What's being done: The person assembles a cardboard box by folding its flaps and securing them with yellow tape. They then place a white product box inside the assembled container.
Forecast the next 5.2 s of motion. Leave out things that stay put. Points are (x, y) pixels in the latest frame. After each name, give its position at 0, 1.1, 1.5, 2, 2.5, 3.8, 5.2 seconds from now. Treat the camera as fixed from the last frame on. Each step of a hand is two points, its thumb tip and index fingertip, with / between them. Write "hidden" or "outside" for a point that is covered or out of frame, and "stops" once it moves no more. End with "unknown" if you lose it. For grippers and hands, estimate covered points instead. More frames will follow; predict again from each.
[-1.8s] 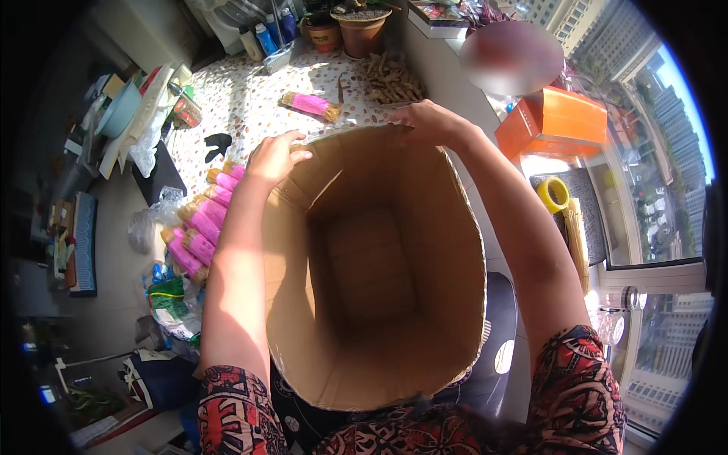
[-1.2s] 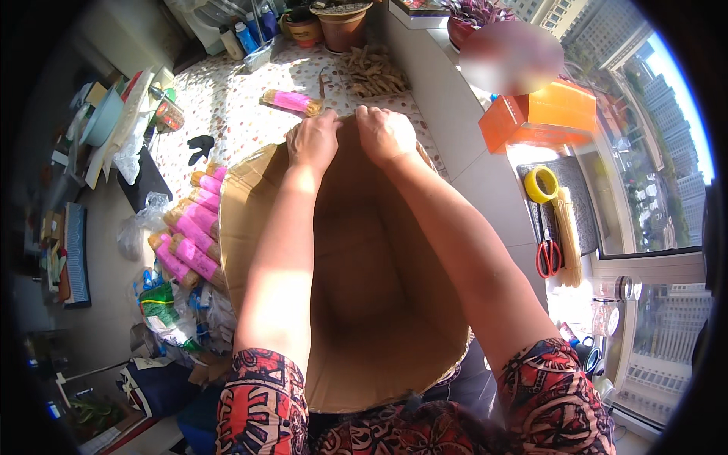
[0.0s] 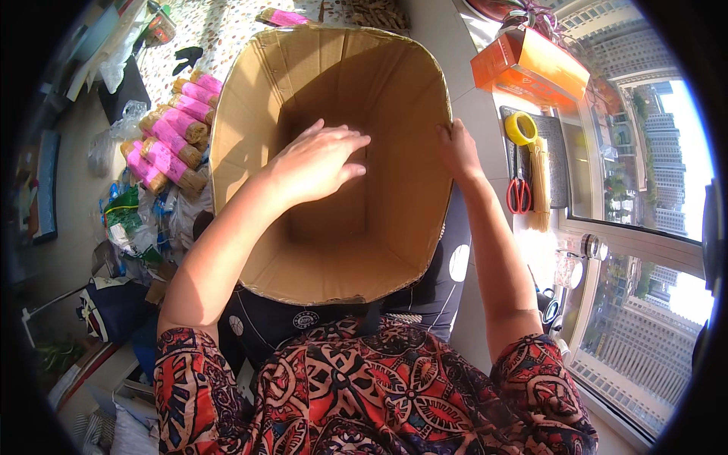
large cardboard box, white printed outside: (332, 171) (329, 177) (330, 174) (329, 172) (330, 177) (333, 170) (336, 151)
left hand: (356, 170)/(362, 138) (326, 298)/(323, 273) (333, 298)/(337, 277) (336, 296)/(340, 276) (248, 283)/(257, 267) (235, 275)/(240, 261) (237, 215)/(230, 213)
right hand: (437, 123)/(445, 127) (437, 245)/(427, 235) (416, 275)/(410, 262) (395, 286)/(382, 274) (381, 289)/(373, 283) (267, 281)/(265, 267) (233, 219)/(227, 207)

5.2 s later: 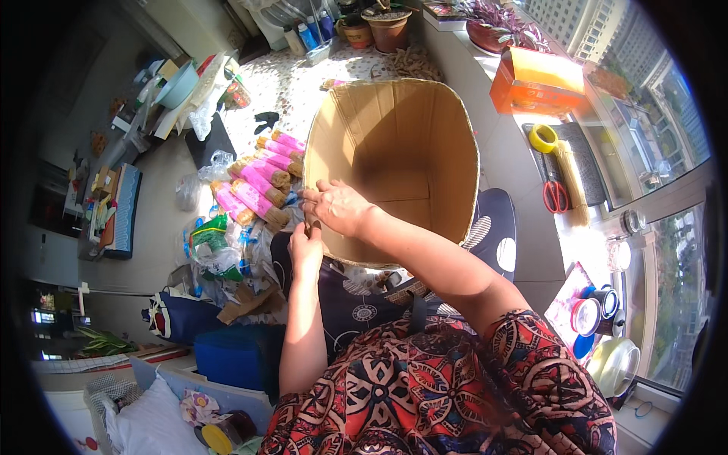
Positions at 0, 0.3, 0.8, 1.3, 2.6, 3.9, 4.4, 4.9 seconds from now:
large cardboard box, white printed outside: (392, 171) (394, 165) (397, 164) (384, 174) (398, 181) (397, 190) (390, 186) (385, 168)
left hand: (317, 222)/(311, 224) (315, 222)/(313, 228) (318, 228)/(316, 231) (318, 230)/(304, 222) (352, 91)/(347, 93) (343, 97)/(338, 96) (330, 102)/(326, 96) (308, 169)/(311, 170)
right hand: (315, 215)/(311, 209) (307, 219)/(309, 214) (317, 205)/(316, 193) (340, 117)/(321, 104) (388, 92)/(388, 89) (477, 147)/(483, 156) (462, 213)/(471, 196) (451, 170)/(467, 156)

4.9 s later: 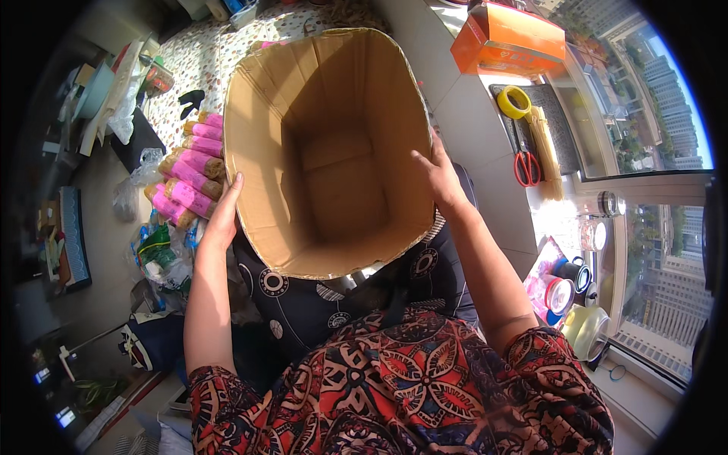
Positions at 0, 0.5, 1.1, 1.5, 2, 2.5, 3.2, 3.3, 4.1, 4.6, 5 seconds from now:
large cardboard box, white printed outside: (330, 156) (338, 170) (322, 161) (336, 159) (348, 156) (325, 173) (310, 158) (309, 152) (311, 147) (302, 126) (331, 120)
left hand: (239, 173)/(243, 167) (274, 174)/(285, 173) (235, 181)/(250, 180) (226, 179)/(204, 176) (398, 137)/(382, 110) (363, 134)/(352, 114) (357, 99)/(343, 88) (366, 93)/(344, 80) (386, 208)/(386, 177) (255, 226)/(236, 208) (283, 200)/(287, 197)
right hand: (411, 151)/(428, 129) (396, 166)/(418, 140) (387, 180)/(413, 150) (399, 201)/(424, 171) (401, 208)/(410, 173) (417, 152)/(408, 150) (371, 251)/(384, 231) (370, 244)/(382, 227) (385, 131)/(399, 113) (395, 82)/(385, 65) (317, 140)/(312, 111)

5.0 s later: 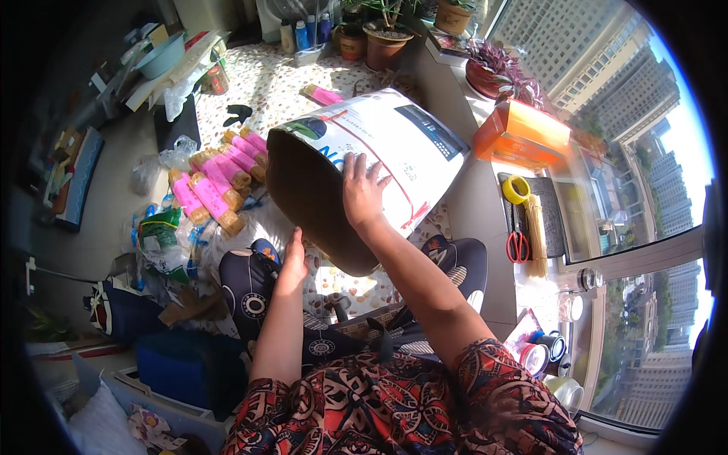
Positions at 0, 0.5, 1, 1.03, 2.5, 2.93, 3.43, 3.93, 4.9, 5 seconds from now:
large cardboard box, white printed outside: (364, 171) (364, 182) (362, 189) (363, 189) (385, 189) (385, 186) stops
red plastic string: (404, 197) (404, 197) (404, 197) (404, 197) (388, 230) (392, 222) (394, 218) (390, 220) (415, 204) (418, 205)
left hand: (300, 227)/(302, 228) (326, 215)/(314, 191) (322, 226)/(308, 203) (322, 227)/(308, 203) (354, 249)/(350, 206) (357, 247)/(350, 204) (354, 244)/(348, 202) (353, 244)/(346, 202) (351, 242)/(357, 203) (352, 241)/(368, 206)
right hand: (351, 182)/(354, 156) (352, 258)/(353, 230) (377, 264)/(388, 230) (377, 265)/(388, 231) (422, 257)/(420, 264) (432, 255)/(429, 259) (441, 252)/(441, 252) (448, 247)/(448, 246) (462, 209)/(455, 212) (454, 216)/(449, 219)

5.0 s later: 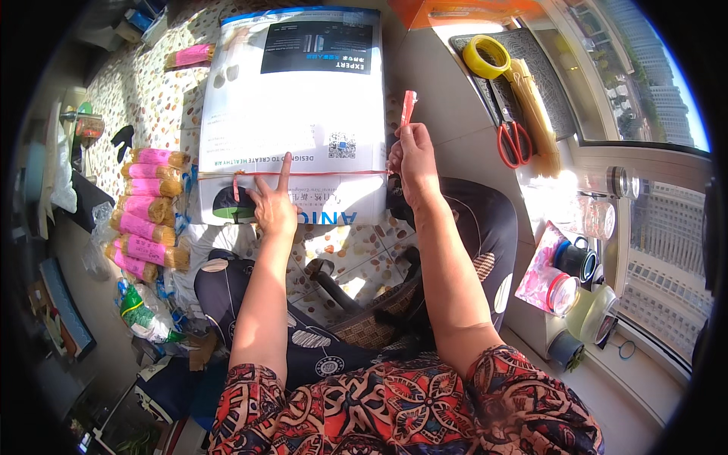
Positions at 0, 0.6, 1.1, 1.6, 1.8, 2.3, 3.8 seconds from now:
left hand: (294, 210)/(288, 161) (313, 197)/(317, 165) (381, 172)/(385, 162) (366, 152)/(371, 159) (367, 148)/(372, 155) (384, 175)/(385, 171) (371, 170)/(375, 162)
right hand: (405, 128)/(399, 135) (388, 179)/(396, 182) (406, 159)/(405, 161) (441, 140)/(432, 142) (418, 155)/(414, 159) (332, 169)/(329, 164) (380, 167)/(372, 175)

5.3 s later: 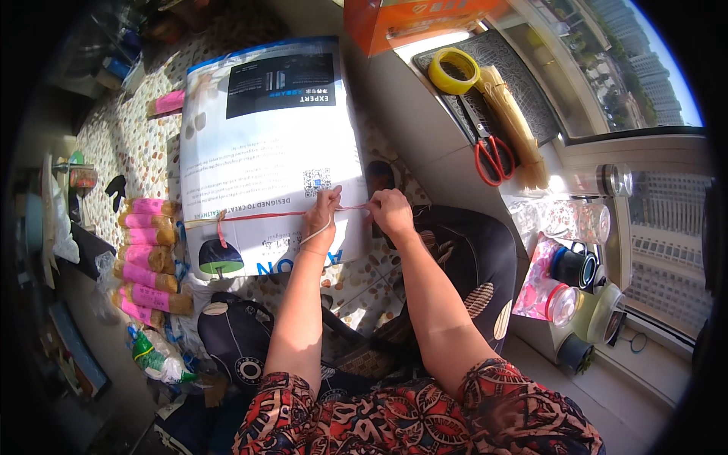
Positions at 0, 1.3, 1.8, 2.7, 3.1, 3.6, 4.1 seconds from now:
left hand: (333, 199)/(329, 197) (324, 192)/(317, 181) (335, 198)/(329, 185) (343, 203)/(343, 201) (345, 200)/(343, 200) (344, 203)/(343, 203) (347, 206)/(346, 202)
right hand: (364, 206)/(372, 206) (349, 200)/(347, 199) (343, 212)/(347, 209) (352, 208)/(351, 203) (355, 202)/(356, 197) (351, 202)/(357, 205) (367, 187)/(364, 194)

